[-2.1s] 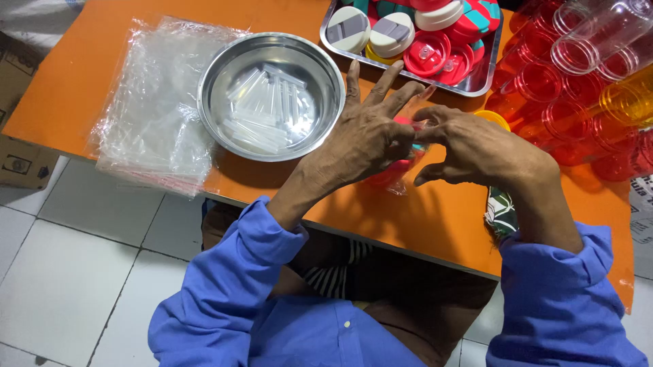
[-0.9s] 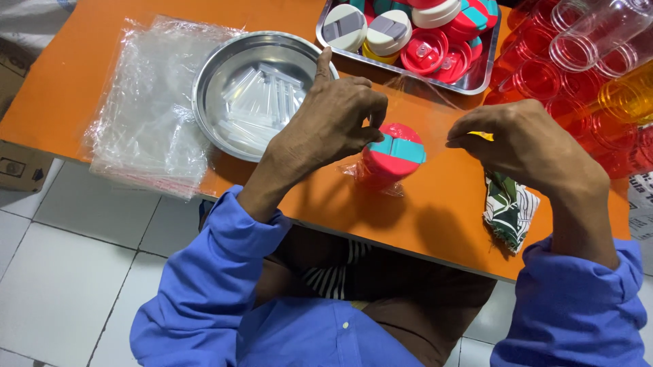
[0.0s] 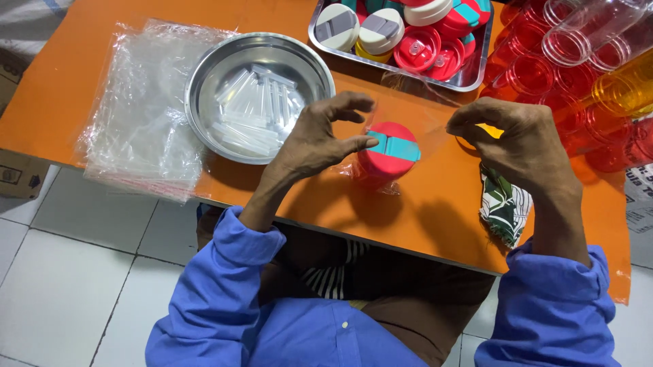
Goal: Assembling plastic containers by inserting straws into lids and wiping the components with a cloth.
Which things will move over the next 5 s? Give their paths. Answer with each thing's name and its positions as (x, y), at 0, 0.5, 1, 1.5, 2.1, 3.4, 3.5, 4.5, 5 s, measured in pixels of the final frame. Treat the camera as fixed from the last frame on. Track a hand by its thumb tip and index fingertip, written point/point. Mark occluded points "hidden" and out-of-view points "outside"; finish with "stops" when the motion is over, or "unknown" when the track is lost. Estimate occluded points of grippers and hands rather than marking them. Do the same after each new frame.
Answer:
left hand: (379, 144)/(375, 104) (364, 132)/(366, 114) (377, 179)/(372, 135) (384, 159)/(372, 109) (385, 124)/(383, 116) (376, 119)/(376, 117) (377, 120)/(376, 117) (357, 124)/(374, 125) (381, 131)/(371, 127)
right hand: (456, 132)/(450, 124) (427, 172)/(468, 77) (379, 183)/(403, 129) (398, 179)/(417, 115) (420, 137)/(424, 126) (434, 130)/(435, 121) (434, 135)/(435, 124) (449, 137)/(441, 132) (450, 129)/(437, 135)

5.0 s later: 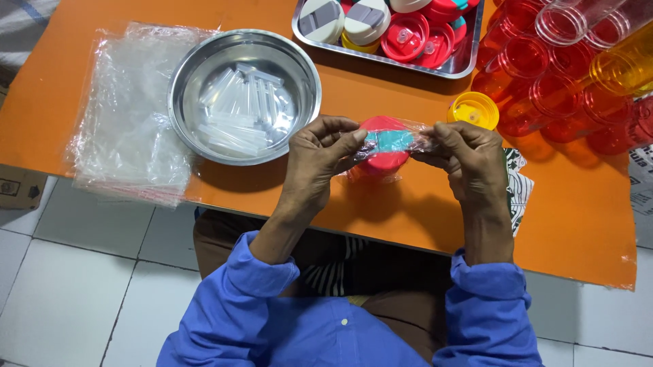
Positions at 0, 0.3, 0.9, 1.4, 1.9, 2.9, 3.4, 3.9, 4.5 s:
left hand: (367, 131)/(358, 126) (362, 141)/(352, 124) (357, 156)/(343, 128) (348, 154)/(333, 129) (343, 152)/(328, 136) (347, 162)/(365, 137) (350, 159)/(358, 114) (356, 185)/(376, 135) (387, 177)/(373, 139)
right hand: (439, 125)/(427, 131) (432, 137)/(433, 119) (433, 147)/(435, 140) (430, 160)/(437, 146) (422, 165)/(435, 144) (409, 169)/(425, 147) (399, 170)/(412, 138) (401, 169)/(411, 136) (404, 167)/(413, 136)

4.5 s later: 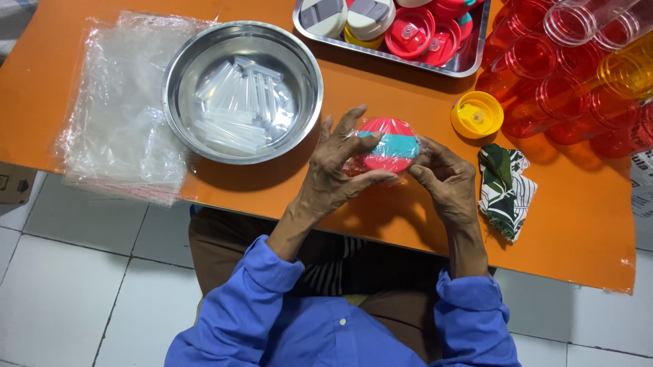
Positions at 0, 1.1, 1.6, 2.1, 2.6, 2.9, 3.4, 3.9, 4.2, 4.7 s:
left hand: (392, 178)/(378, 138) (390, 174)/(362, 111) (381, 172)/(356, 113) (375, 158)/(361, 114) (375, 162)/(366, 122) (374, 162)/(364, 120) (375, 173)/(363, 115) (383, 176)/(375, 113) (382, 177)/(373, 118) (382, 189)/(368, 106)
right hand: (408, 167)/(418, 135) (398, 179)/(423, 101) (387, 172)/(400, 118) (383, 172)/(399, 120) (385, 171)/(399, 119) (385, 172)/(397, 117) (399, 176)/(401, 113) (389, 174)/(391, 129) (387, 172)/(388, 131) (397, 188)/(388, 117)

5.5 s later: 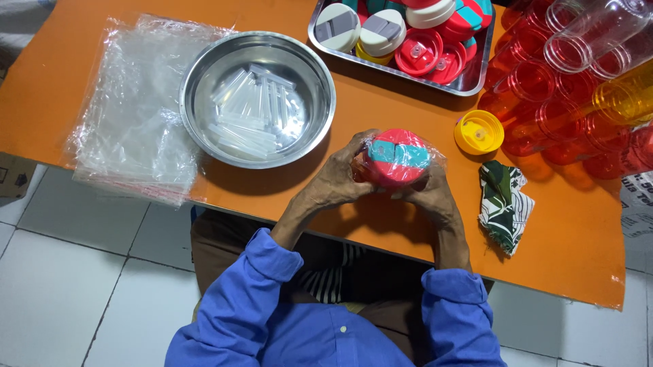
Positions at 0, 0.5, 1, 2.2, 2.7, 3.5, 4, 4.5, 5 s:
red bottle with red and teal lid: (396, 161) (392, 159) (392, 152) (399, 154) (401, 154) (400, 153) (394, 144) (332, 47) outside
clear plastic bag: (399, 159) (394, 157) (395, 148) (401, 152) (403, 151) (402, 150) (396, 141) (336, 45) outside
left hand: (379, 185)/(383, 134) (393, 183)/(373, 135) (391, 188)/(366, 137) (403, 183)/(380, 116) (416, 187)/(379, 122) (393, 185)/(392, 123) (401, 171)/(379, 118) (366, 81)/(303, 24) outside
right hand: (391, 189)/(397, 157) (395, 184)/(411, 148) (410, 169)/(405, 146) (433, 164)/(431, 144) (431, 192)/(431, 144) (456, 180)/(424, 143) (457, 166)/(421, 127) (418, 119)/(389, 110) (396, 122)/(377, 115)

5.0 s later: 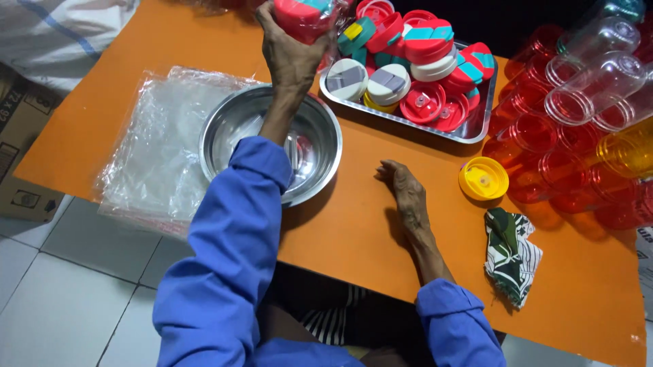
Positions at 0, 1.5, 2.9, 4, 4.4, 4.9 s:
red bottle with red and teal lid: (304, 16) (309, 16) (310, 19) (316, 28) stops
left hand: (336, 26)/(279, 3) (331, 33)/(283, 8) (327, 51)/(285, 19) (368, 81)/(365, 59) (399, 163)/(397, 150) (391, 173)/(391, 167)
right hand: (400, 172)/(383, 163) (377, 182)/(370, 174) (373, 181)/(369, 174) (385, 177)/(376, 175) (399, 168)/(384, 169) (399, 171)/(394, 167)

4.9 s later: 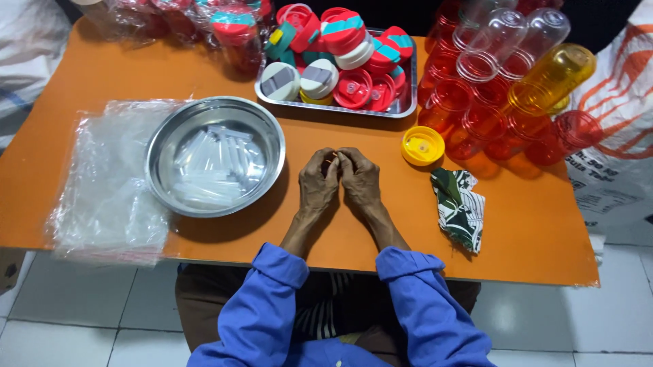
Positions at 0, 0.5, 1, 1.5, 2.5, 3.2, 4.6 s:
yellow transparent bottle: (552, 79) (552, 79) (552, 79) (552, 79) (550, 74) (383, 163) (339, 168)
green and white patterned cloth: (458, 208) (458, 208) (458, 208) (458, 208) (458, 208) (458, 208) (447, 196)
left hand: (335, 158)/(334, 152) (350, 167)/(347, 161) (367, 171)/(362, 169) (414, 177)/(409, 156) (442, 189)/(437, 146) (394, 186)/(359, 139) (358, 186)/(325, 151)
right hand: (342, 154)/(336, 152) (360, 160)/(355, 159) (402, 167)/(398, 169) (499, 138)/(508, 136) (527, 74)/(594, 49) (420, 153)/(415, 141) (438, 220)/(442, 207)

